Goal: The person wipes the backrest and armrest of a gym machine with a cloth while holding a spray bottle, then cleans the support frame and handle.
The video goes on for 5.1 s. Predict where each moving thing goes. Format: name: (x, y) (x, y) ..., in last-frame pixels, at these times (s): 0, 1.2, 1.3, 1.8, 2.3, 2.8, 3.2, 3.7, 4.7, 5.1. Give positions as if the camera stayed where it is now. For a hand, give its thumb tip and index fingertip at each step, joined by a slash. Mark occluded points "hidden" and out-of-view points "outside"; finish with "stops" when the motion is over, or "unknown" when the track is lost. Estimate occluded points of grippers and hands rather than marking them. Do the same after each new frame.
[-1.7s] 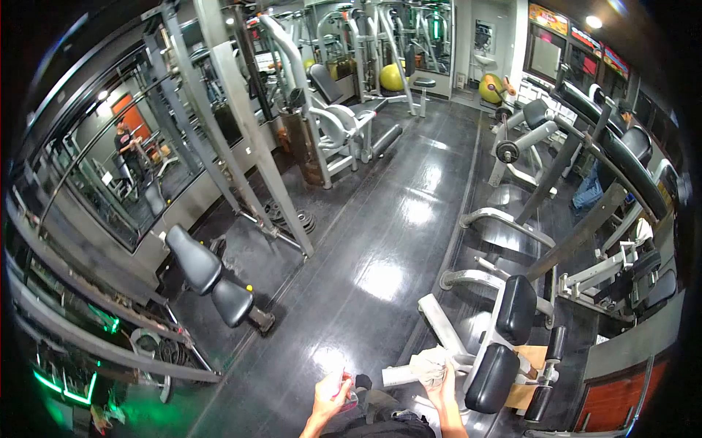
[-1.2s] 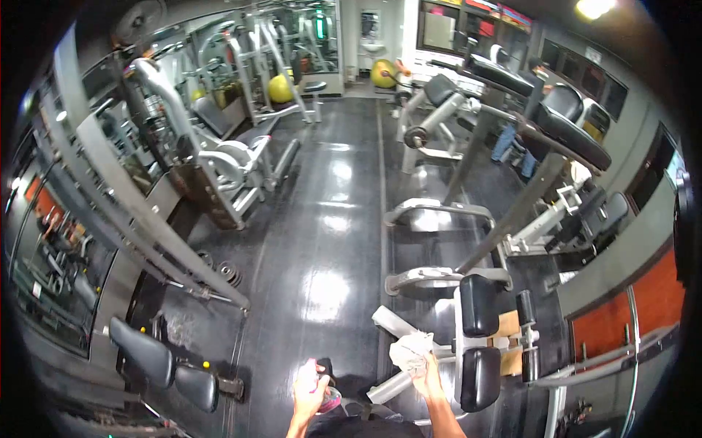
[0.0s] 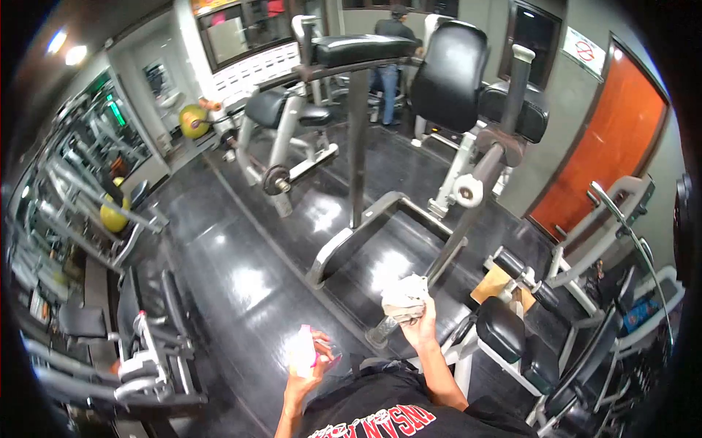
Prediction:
pink and white spray bottle: (311, 354) (357, 115) (370, 97) (401, 66) (381, 103) (377, 117) (388, 107) (394, 99) (403, 85) (405, 87)
beige cleaning cloth: (404, 298) (406, 167) (412, 162) (430, 141) (423, 154) (415, 158) (433, 139) (467, 23) (431, 26) (475, 21)
left hand: (329, 354)/(320, 331) (368, 111)/(371, 103) (380, 94)/(383, 84) (411, 62)/(411, 64) (395, 99)/(392, 101) (389, 117)/(387, 116) (399, 107)/(399, 105) (405, 99)/(406, 97) (412, 87)/(414, 84) (416, 90)/(418, 87)
right hand: (428, 293)/(412, 285) (415, 165)/(418, 166) (420, 160)/(423, 161) (439, 140)/(439, 139) (433, 152)/(433, 153) (425, 156)/(425, 159) (438, 138)/(443, 139) (464, 25)/(467, 19) (434, 28)/(433, 24) (470, 21)/(476, 21)

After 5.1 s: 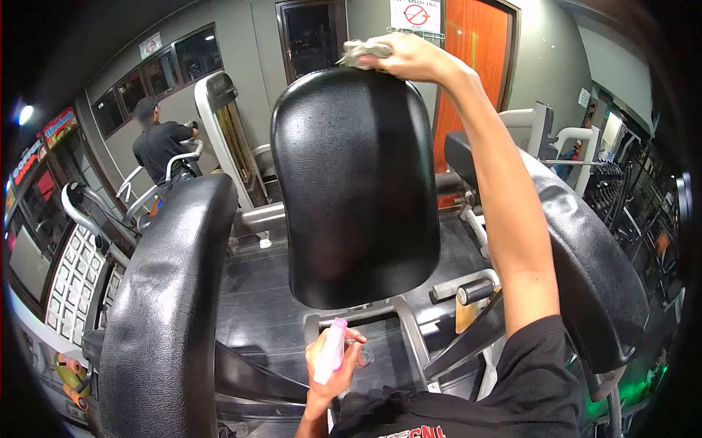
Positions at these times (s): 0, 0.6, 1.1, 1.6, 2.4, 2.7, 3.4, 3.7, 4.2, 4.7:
pink and white spray bottle: (335, 353) (321, 347) (299, 360) (286, 358) (260, 368) (266, 372) (275, 369) (283, 365) (297, 369) (319, 355)
beige cleaning cloth: (365, 54) (453, 216) (443, 272) (387, 312) (280, 311) (272, 275) (256, 82) (347, 47) (300, 217) (285, 107)
left hand: (357, 340)/(354, 331) (337, 334)/(337, 324) (312, 342)/(309, 332) (296, 341)/(294, 332) (269, 352)/(264, 340) (276, 358)/(270, 345) (288, 356)/(280, 347) (299, 351)/(292, 341) (313, 355)/(309, 345) (343, 341)/(339, 329)
right hand: (360, 58)/(362, 51) (443, 226)/(447, 214) (440, 268)/(441, 260) (392, 302)/(387, 297) (286, 309)/(271, 306) (282, 277)/(266, 269) (284, 80)/(258, 70) (345, 43)/(365, 29) (309, 232)/(297, 224) (291, 130)/(282, 122)

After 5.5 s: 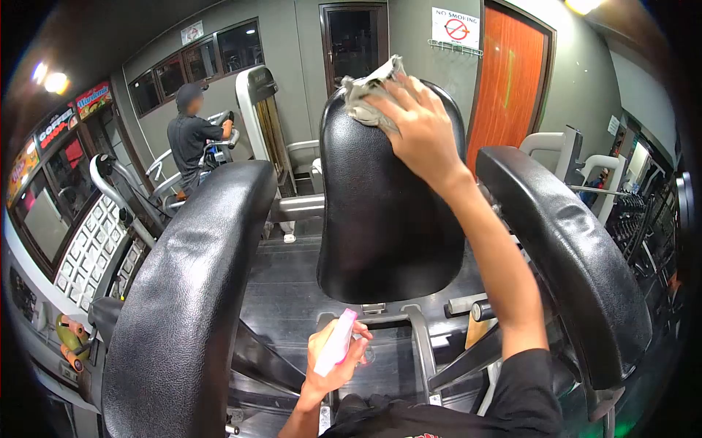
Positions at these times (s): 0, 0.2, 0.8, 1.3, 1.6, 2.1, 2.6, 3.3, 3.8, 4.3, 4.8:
pink and white spray bottle: (339, 345) (334, 345) (342, 337) (340, 338) (346, 338) (347, 336) (344, 338) (348, 350) (320, 379) (305, 409) (306, 412)
beige cleaning cloth: (375, 95) (372, 183) (410, 98) (432, 207) (431, 93) (466, 194) (378, 77) (445, 102) (350, 123) (332, 257) (337, 306)
left hand: (365, 338)/(362, 325) (361, 338)/(358, 325) (365, 328)/(363, 317) (365, 329)/(362, 318) (371, 330)/(367, 318) (369, 327)/(368, 319) (365, 329)/(364, 321) (366, 343)/(367, 331) (340, 369)/(337, 350) (323, 398)/(321, 390) (323, 403)/(321, 394)
right hand: (387, 116)/(373, 94) (396, 201)/(388, 196) (420, 126)/(412, 101) (451, 219)/(444, 201) (439, 112)/(438, 83) (454, 205)/(465, 178) (377, 82)/(371, 68) (458, 124)/(453, 98) (353, 152)/(343, 136) (321, 281)/(318, 265) (339, 319)/(328, 306)

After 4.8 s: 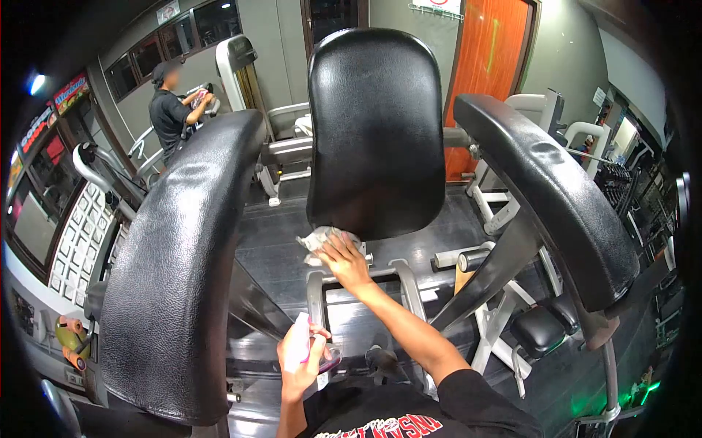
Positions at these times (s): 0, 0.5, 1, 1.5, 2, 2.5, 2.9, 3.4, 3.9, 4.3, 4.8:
pink and white spray bottle: (305, 346) (304, 347) (302, 346) (311, 348) (309, 346) (313, 347) (315, 347) (325, 344) (327, 339) (337, 340) (337, 344)
beige cleaning cloth: (328, 244) (325, 225) (342, 200) (363, 218) (371, 224) (382, 200) (391, 195) (418, 208) (426, 182) (434, 249) (436, 131)
left hand: (322, 335)/(319, 324) (320, 335)/(316, 324) (317, 335)/(312, 322) (327, 337)/(324, 328) (324, 335)/(320, 323) (330, 336)/(328, 329) (332, 338)/(329, 329) (341, 334)/(339, 324) (341, 330)/(339, 322) (354, 330)/(353, 319) (354, 334)/(352, 324)
right hand: (330, 257)/(319, 244) (346, 230)/(332, 210) (351, 217)/(337, 202) (366, 233)/(373, 211) (370, 240)/(367, 227) (388, 216)/(393, 190) (391, 212)/(384, 188) (415, 225)/(427, 201) (416, 199)/(418, 176) (434, 251)/(444, 243) (433, 146)/(447, 123)

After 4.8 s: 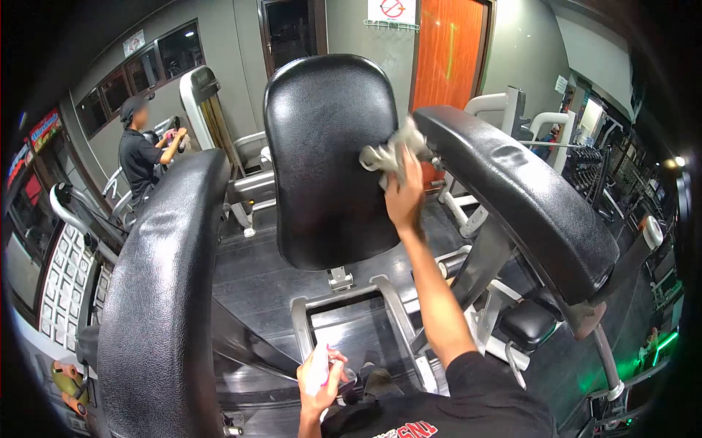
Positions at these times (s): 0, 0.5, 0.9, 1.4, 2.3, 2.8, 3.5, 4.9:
pink and white spray bottle: (324, 371) (329, 375) (329, 372) (317, 369) (400, 264) (412, 209) (450, 256) (394, 186)
beige cleaning cloth: (395, 152) (422, 242) (390, 70) (437, 190) (453, 266) (476, 282) (476, 309) (422, 116)
left hand: (338, 360)/(335, 350) (345, 362)/(338, 342) (343, 360)/(340, 351) (331, 356)/(328, 348) (422, 278)/(412, 243) (429, 206)/(424, 185) (466, 262)/(475, 250) (409, 195)/(413, 186)
right hand: (392, 167)/(404, 143) (415, 240)/(412, 234) (388, 72)/(388, 72) (428, 211)/(426, 210) (472, 259)/(452, 245) (493, 278)/(475, 261) (497, 314)/(491, 295) (409, 125)/(412, 109)

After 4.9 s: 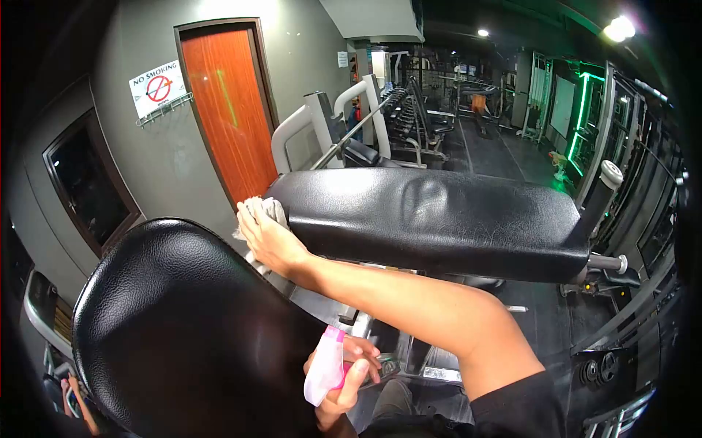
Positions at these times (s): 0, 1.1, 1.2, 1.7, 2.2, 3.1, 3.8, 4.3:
pink and white spray bottle: (337, 366) (362, 362) (359, 361) (344, 369) (346, 374) (364, 373) (352, 356) (345, 366)
beige cleaning cloth: (263, 217) (554, 276) (581, 277) (423, 248) (246, 205) (462, 258) (540, 313) (321, 262)
left hand: (363, 360)/(356, 346) (388, 354)/(382, 341) (386, 350)/(382, 339) (374, 357)/(367, 344) (376, 369)/(371, 352) (397, 365)/(393, 351) (373, 343)/(368, 329) (367, 356)/(360, 347)
right hand: (257, 241)/(247, 217) (564, 287)/(559, 277) (592, 282)/(589, 269) (415, 278)/(406, 268) (244, 233)/(241, 225) (464, 287)/(461, 278) (524, 315)/(539, 312) (330, 281)/(322, 266)

